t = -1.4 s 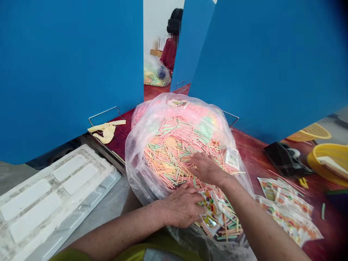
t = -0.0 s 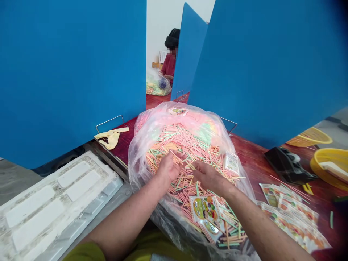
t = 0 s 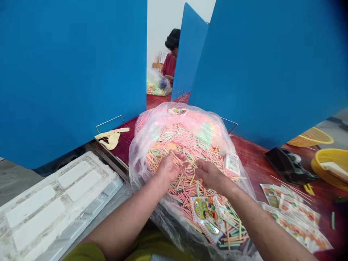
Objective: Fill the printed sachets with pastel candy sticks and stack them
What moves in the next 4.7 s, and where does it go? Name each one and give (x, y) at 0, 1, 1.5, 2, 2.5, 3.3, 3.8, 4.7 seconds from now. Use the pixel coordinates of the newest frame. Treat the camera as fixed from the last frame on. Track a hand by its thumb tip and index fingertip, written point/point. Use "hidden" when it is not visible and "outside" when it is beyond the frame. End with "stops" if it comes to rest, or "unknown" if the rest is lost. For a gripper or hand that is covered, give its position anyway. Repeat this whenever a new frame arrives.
printed candy sachet: (203, 208) (203, 208) (203, 208) (203, 208) (210, 210) (212, 203) (240, 212) (290, 238)
printed candy sachet: hidden hidden hidden hidden (217, 229) (217, 229) (217, 229) (212, 220)
bunch of pastel candy sticks: (178, 159) (186, 165) (199, 175) (210, 193) (222, 210) (229, 202) hidden hidden
left hand: (176, 150)/(178, 154) (188, 161)/(187, 159) (203, 175)/(201, 178) (226, 214)/(229, 201) (215, 213)/(213, 204) (217, 198)/(213, 206) (232, 209)/(238, 203) (206, 234)/(202, 235)
right hand: (197, 171)/(195, 172) (192, 155)/(192, 151) (204, 177)/(201, 175) (225, 202)/(217, 204) (235, 220)/(230, 226) (246, 219)/(236, 207) (273, 236)/(277, 208) (200, 181)/(195, 175)

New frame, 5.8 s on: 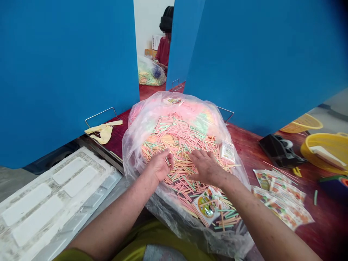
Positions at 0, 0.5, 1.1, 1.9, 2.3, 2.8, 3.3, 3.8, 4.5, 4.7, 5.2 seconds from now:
printed candy sachet: (207, 206) (207, 206) (207, 206) (207, 206) (207, 206) (207, 206) (207, 206) (207, 206) (215, 192) (212, 191) (214, 194)
bunch of pastel candy sticks: (167, 162) (178, 160) (180, 159) (183, 161) (181, 162) (187, 164) (194, 163) (211, 185) (228, 195) (218, 191) (238, 187)
left hand: (170, 150)/(169, 151) (186, 161)/(184, 158) (179, 148)/(180, 151) (186, 154)/(185, 154) (185, 153)/(183, 151) (183, 149)/(185, 153) (186, 148)/(188, 153) (218, 200)/(217, 188) (207, 191)/(207, 188) (210, 191)/(207, 190) (215, 188)/(201, 191)
right hand: (191, 176)/(190, 162) (199, 159)/(197, 159) (194, 158)/(190, 151) (191, 153)/(187, 140) (195, 158)/(192, 155) (188, 168)/(184, 162) (198, 170)/(195, 173) (223, 192)/(216, 196) (237, 197)/(231, 202) (224, 193)/(220, 201) (252, 193)/(244, 190)

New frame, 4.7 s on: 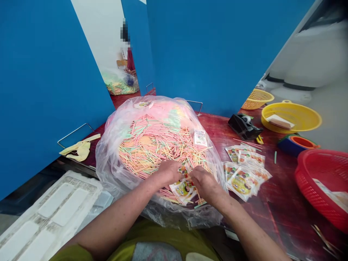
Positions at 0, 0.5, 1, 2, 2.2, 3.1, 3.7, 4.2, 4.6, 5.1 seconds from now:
printed candy sachet: (185, 175) (181, 176) (179, 173) (175, 165) (189, 175) (231, 181) stops
bunch of pastel candy sticks: (189, 173) (196, 165) hidden hidden hidden hidden hidden hidden hidden hidden
bunch of pastel candy sticks: hidden hidden hidden hidden hidden hidden (153, 157) (155, 151) (157, 145) (157, 152)
left hand: (184, 175)/(181, 175) (183, 171)/(173, 177) (179, 173)/(183, 174) (172, 173)/(173, 151) (192, 185)/(194, 178) (159, 181)/(161, 185) (147, 139)/(153, 144) (153, 142)/(158, 145) (159, 143)/(161, 144) (158, 142)/(163, 147)
right hand: (193, 174)/(192, 181) (206, 166)/(201, 165) (191, 171)/(178, 170) (182, 170)/(176, 165) (199, 179)/(195, 175) (158, 159)/(158, 158) (158, 157)/(156, 157) (157, 151)/(157, 152) (160, 149)/(164, 157) (159, 156)/(156, 158)

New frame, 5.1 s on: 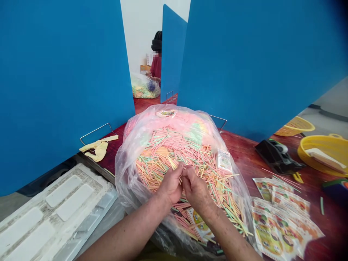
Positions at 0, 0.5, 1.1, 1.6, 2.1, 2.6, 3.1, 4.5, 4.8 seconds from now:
printed candy sachet: (200, 222) (200, 222) (207, 222) (206, 203) (202, 206) (199, 202) (198, 203) (247, 221) (266, 222)
printed candy sachet: hidden hidden hidden (208, 228) (208, 228) (208, 228) (208, 228) (208, 228) (202, 204)
bunch of pastel candy sticks: (181, 172) (184, 178) (211, 203) (219, 202) (207, 199) (217, 189) (219, 188) hidden hidden
left hand: (185, 162)/(188, 167) (192, 198)/(192, 194) (208, 220)/(201, 208) (194, 191)/(196, 192) (200, 197)/(195, 196) (203, 194)/(194, 197) (201, 192)/(190, 197) (211, 196)/(212, 186) (197, 209)/(194, 194)
right hand: (183, 177)/(179, 178) (184, 183)/(182, 190) (220, 203)/(219, 212) (222, 200)/(220, 206) (214, 197)/(210, 202) (228, 193)/(224, 193) (229, 194)/(224, 191) (266, 217)/(261, 208) (256, 205)/(255, 200)

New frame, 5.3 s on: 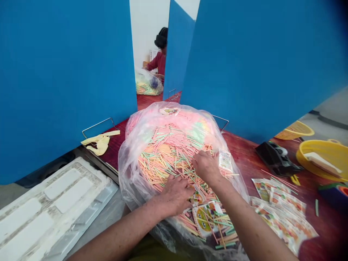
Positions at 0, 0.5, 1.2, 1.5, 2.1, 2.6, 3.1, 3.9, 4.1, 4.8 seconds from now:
bunch of pastel candy sticks: hidden hidden (175, 153) (161, 167) (160, 174) (156, 168) (172, 172) (188, 171) (187, 177) (207, 186)
left hand: (193, 204)/(193, 193) (185, 187)/(185, 182) (168, 144)/(172, 147) (164, 157)/(165, 158) (166, 162)/(166, 164) (160, 157)/(160, 158) (177, 161)/(177, 161) (192, 168)/(191, 174) (192, 169)/(190, 172) (217, 192)/(212, 199)
right hand: (193, 159)/(196, 162) (196, 160)/(193, 159) (183, 161)/(180, 161) (184, 167)/(179, 167) (187, 176)/(183, 174) (175, 186)/(175, 181) (185, 163)/(184, 165) (196, 163)/(191, 164) (207, 161)/(203, 167) (210, 191)/(206, 181)

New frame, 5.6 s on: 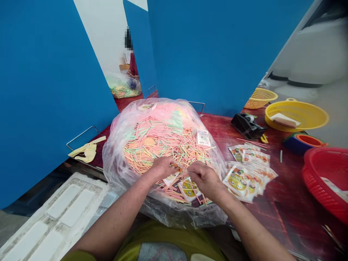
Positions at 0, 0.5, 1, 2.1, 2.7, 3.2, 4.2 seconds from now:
printed candy sachet: (173, 175) (174, 171) (171, 173) (171, 176) (174, 177) (177, 179) (189, 175)
bunch of pastel candy sticks: (184, 173) (185, 173) (186, 172) (185, 165) (181, 162) hidden hidden
left hand: (178, 170)/(175, 169) (175, 166)/(170, 170) (171, 165)/(169, 170) (172, 168)/(166, 173) (174, 170)/(175, 174) (176, 172)/(177, 175) (182, 177)/(189, 169)
right hand: (191, 170)/(189, 176) (193, 170)/(192, 176) (194, 169)/(195, 176) (191, 165)/(190, 165) (194, 165)/(182, 165) (187, 169)/(176, 170) (203, 173)/(200, 167)

